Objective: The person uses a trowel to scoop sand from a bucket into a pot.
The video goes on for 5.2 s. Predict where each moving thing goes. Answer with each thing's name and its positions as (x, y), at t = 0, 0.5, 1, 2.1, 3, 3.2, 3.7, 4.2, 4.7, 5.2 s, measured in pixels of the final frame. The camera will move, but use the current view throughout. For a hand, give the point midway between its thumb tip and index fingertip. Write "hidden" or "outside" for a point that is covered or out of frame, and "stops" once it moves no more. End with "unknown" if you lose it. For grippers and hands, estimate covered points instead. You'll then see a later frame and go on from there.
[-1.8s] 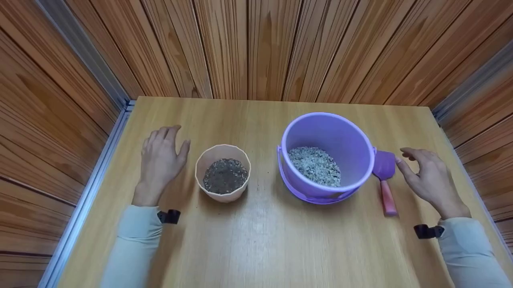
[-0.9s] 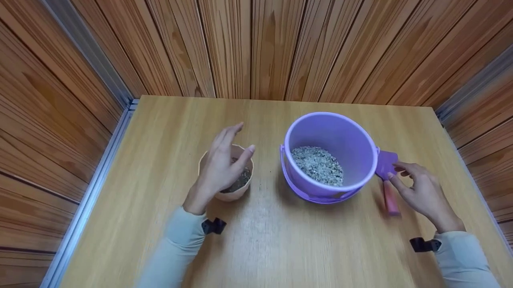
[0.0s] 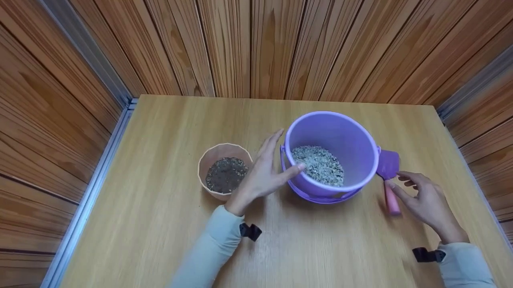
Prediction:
purple trowel with pink handle: (388, 178) (388, 178) (388, 178) (388, 178) (394, 178) (394, 178) (395, 178) (396, 177) (402, 175) (417, 165)
left hand: (296, 147) (301, 150) (302, 156) stops
right hand: (396, 180) (405, 184) (404, 188) (390, 197) (407, 192) (407, 190) (405, 188) (406, 186) (415, 184) (430, 176)

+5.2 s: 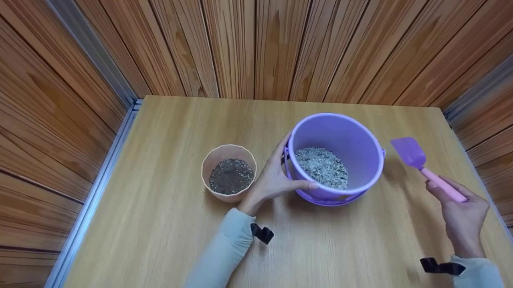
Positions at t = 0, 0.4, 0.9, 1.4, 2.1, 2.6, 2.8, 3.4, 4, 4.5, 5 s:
purple trowel with pink handle: (423, 169) (432, 160) (440, 155) (439, 149) (414, 154) (405, 155) (403, 154) (393, 149) (385, 150) (379, 154) (371, 155)
right hand: (437, 180) (447, 173) (458, 167) (460, 163) (441, 167) (432, 168) (429, 166) (419, 159) (411, 154) (400, 156) (387, 157)

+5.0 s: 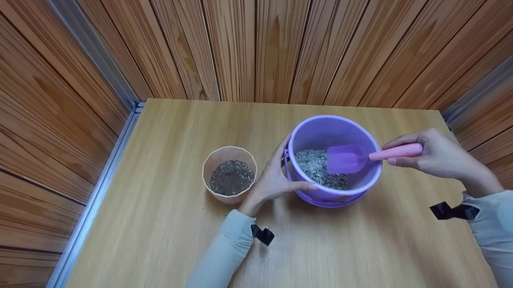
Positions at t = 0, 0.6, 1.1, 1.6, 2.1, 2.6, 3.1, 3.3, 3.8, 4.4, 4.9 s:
purple trowel with pink handle: (370, 157) (356, 159) (352, 160) (350, 160) (346, 160) (344, 160) (338, 164) (337, 164) (331, 164) (339, 161) (350, 157)
right hand: (386, 159) (371, 159) (367, 159) (365, 159) (363, 159) (357, 161) (350, 164) (347, 165) (342, 165) (353, 162) (367, 159)

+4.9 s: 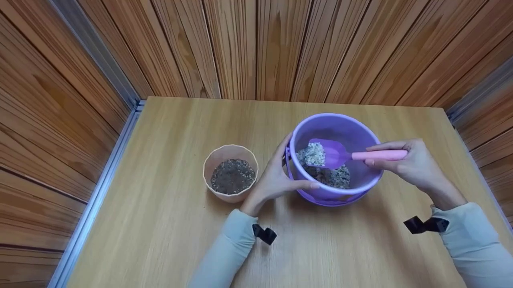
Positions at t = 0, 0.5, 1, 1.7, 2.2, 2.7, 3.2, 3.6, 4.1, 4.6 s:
purple trowel with pink handle: (352, 156) (363, 151) (376, 146) (384, 144) (384, 144) (384, 144) (384, 144) (380, 144) stops
left hand: (307, 158) (307, 158) (306, 158) (306, 158) (303, 158) (290, 151) (256, 145) (231, 150) (223, 166) (226, 174)
right hand: (370, 157) (383, 153) (398, 150) (406, 150) (407, 150) (406, 150) (406, 149) (402, 149) stops

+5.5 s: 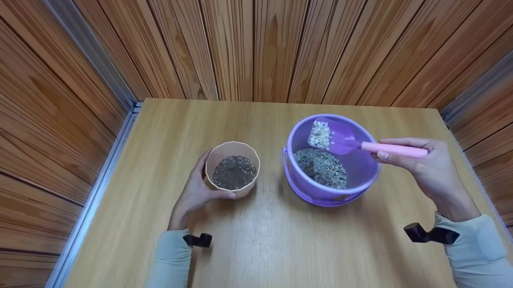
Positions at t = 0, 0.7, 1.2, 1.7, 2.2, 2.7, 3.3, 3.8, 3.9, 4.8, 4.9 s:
purple trowel with pink handle: (362, 145) (333, 142) (306, 138) (281, 140) (270, 143) (271, 145) (268, 148) (267, 148) (267, 148) (265, 151) (264, 152)
right hand: (383, 150) (354, 146) (325, 141) (299, 141) (287, 144) (288, 147) (285, 148) (284, 148) (283, 148) (279, 151) (277, 152)

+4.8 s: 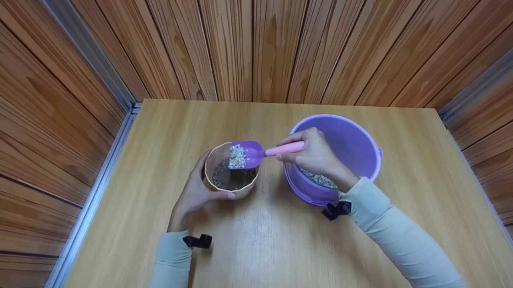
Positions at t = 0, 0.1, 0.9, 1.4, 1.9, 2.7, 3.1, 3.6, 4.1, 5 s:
purple trowel with pink handle: (265, 153) (264, 153) (261, 155) (260, 157) (260, 157) (261, 156) (262, 155) (268, 152) (276, 151) (318, 146)
right hand: (279, 153) (277, 153) (273, 157) (272, 158) (271, 160) (274, 158) (276, 157) (284, 155) (293, 153) (339, 149)

